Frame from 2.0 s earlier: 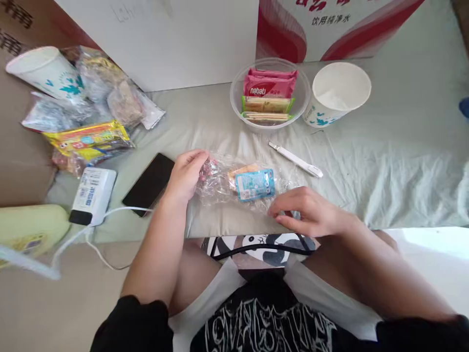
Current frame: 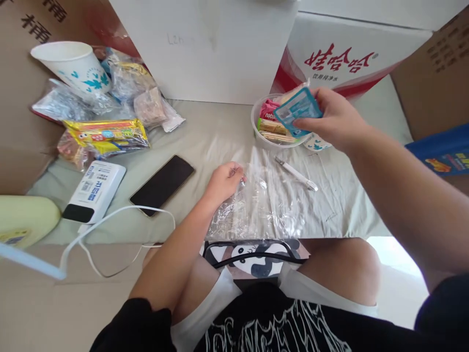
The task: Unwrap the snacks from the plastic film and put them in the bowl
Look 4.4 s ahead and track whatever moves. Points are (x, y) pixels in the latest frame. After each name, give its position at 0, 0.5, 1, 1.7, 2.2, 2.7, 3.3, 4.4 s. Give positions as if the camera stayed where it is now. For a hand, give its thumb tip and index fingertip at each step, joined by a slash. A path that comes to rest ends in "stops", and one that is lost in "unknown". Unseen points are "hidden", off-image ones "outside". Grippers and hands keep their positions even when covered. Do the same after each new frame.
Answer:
blue and orange snack packets: (277, 161) (281, 119) (283, 134) (269, 130) (274, 130) stops
clear plastic film: (253, 200) (243, 196) (245, 196) (245, 197) (246, 197) (245, 203) (260, 189) (268, 176)
left hand: (243, 168)/(243, 177) (241, 173)/(235, 182) (241, 174)/(237, 181) (243, 174)/(238, 182) (244, 173)/(239, 182) (248, 174)/(244, 181) (240, 168)/(234, 170) (235, 164)/(225, 139)

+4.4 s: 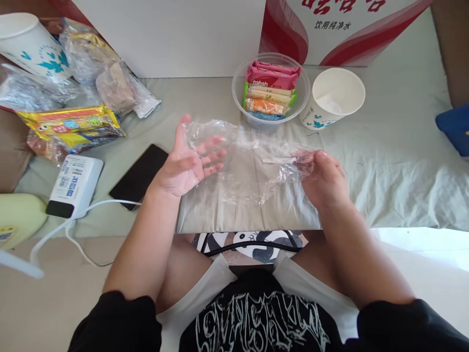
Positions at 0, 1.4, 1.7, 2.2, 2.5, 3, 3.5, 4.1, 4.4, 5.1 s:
clear plastic film: (251, 164) (257, 166) (254, 167) (250, 199) (246, 200) (264, 179) (261, 184) (262, 194) (257, 187) (267, 167)
left hand: (209, 152)/(201, 123) (205, 142)/(194, 128) (203, 136)/(195, 133) (234, 180)/(231, 163) (230, 166)/(226, 154) (238, 162)/(234, 143) (241, 181)/(238, 162) (242, 182)/(241, 186) (240, 166)/(237, 170) (239, 170)/(232, 168)

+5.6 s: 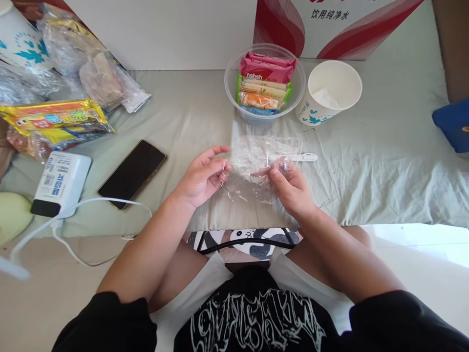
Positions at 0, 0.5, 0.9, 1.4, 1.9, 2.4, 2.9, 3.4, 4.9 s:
clear plastic film: (256, 166) (247, 174) (251, 171) (243, 185) (248, 170) (251, 182) (247, 171) (248, 172) (253, 185)
left hand: (228, 162)/(226, 155) (239, 165)/(232, 167) (243, 178)/(232, 175) (203, 148)/(230, 144) (238, 169)/(228, 152) (225, 167)/(224, 167) (234, 175)/(226, 163) (232, 171)/(224, 156) (243, 190)/(230, 195)
right hand: (271, 168)/(271, 177) (267, 171)/(266, 179) (273, 167)/(270, 174) (264, 176)/(266, 184) (260, 171)/(269, 177) (276, 168)/(268, 173) (262, 178)/(269, 160) (265, 174)/(264, 171) (257, 181)/(263, 175)

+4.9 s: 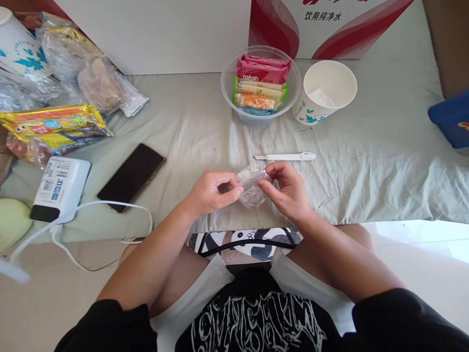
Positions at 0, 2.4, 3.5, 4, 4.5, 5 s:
clear plastic film: (251, 185) hidden (321, 96) stops
pink snack packets: (100, 85) (69, 94) (251, 178) (246, 168) (218, 146) (225, 144)
clear plastic film: (100, 83) (64, 89) (254, 173) (246, 164) (218, 143) (225, 141)
white craft knife: (285, 156) (285, 156) (285, 156) (285, 156) (278, 154) (255, 157)
left hand: (242, 190)/(229, 196) (234, 182)/(240, 182) (252, 188)/(249, 165) (227, 166)/(239, 164) (222, 163)/(205, 143) (232, 163)/(213, 148)
right hand: (256, 181)/(262, 174) (119, 119)/(102, 104) (264, 177)/(258, 162) (270, 175)/(255, 168) (292, 161)/(290, 155) (272, 171)/(266, 169)

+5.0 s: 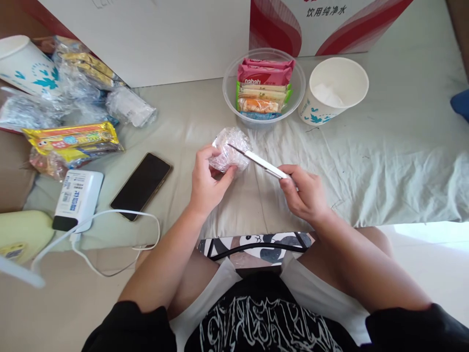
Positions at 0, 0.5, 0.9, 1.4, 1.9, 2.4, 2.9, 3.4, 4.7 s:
pink snack packets: (230, 151) (202, 138) (246, 161) (250, 174) (251, 171) (253, 175) (254, 181) (245, 181) (312, 61)
clear plastic film: (230, 148) (203, 138) (247, 159) (237, 171) (240, 171) (238, 175) (242, 213) (236, 208) (249, 198)
white craft knife: (262, 162) (258, 164) (286, 154) stops
left hand: (237, 169)/(218, 154) (202, 145)/(179, 137) (246, 175)/(228, 159) (227, 163)/(218, 149) (201, 159)/(197, 145) (210, 173)/(211, 179) (219, 194)/(215, 190) (214, 166)/(214, 170) (214, 171)/(214, 179)
right hand: (279, 176)/(273, 173) (275, 174)/(265, 175) (299, 161)/(292, 150) (269, 184)/(264, 156) (312, 157)/(301, 155) (295, 179)/(291, 182) (289, 187)/(281, 185) (253, 193)/(248, 175) (299, 75)/(309, 40)

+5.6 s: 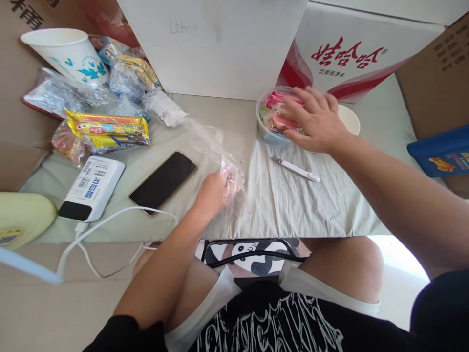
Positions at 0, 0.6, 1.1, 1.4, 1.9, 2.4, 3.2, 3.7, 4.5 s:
clear plastic film: (270, 206) (270, 211) (259, 185) (272, 178) (272, 188) (277, 187) (268, 187) (266, 183) (264, 182)
right hand: (284, 132)/(280, 103) (270, 185)/(269, 187) (301, 192)/(302, 194) (299, 188)/(299, 186) (301, 203)/(303, 190) (314, 182)/(304, 197) (308, 179)/(309, 195) (307, 177)/(310, 189) (303, 178)/(304, 186)

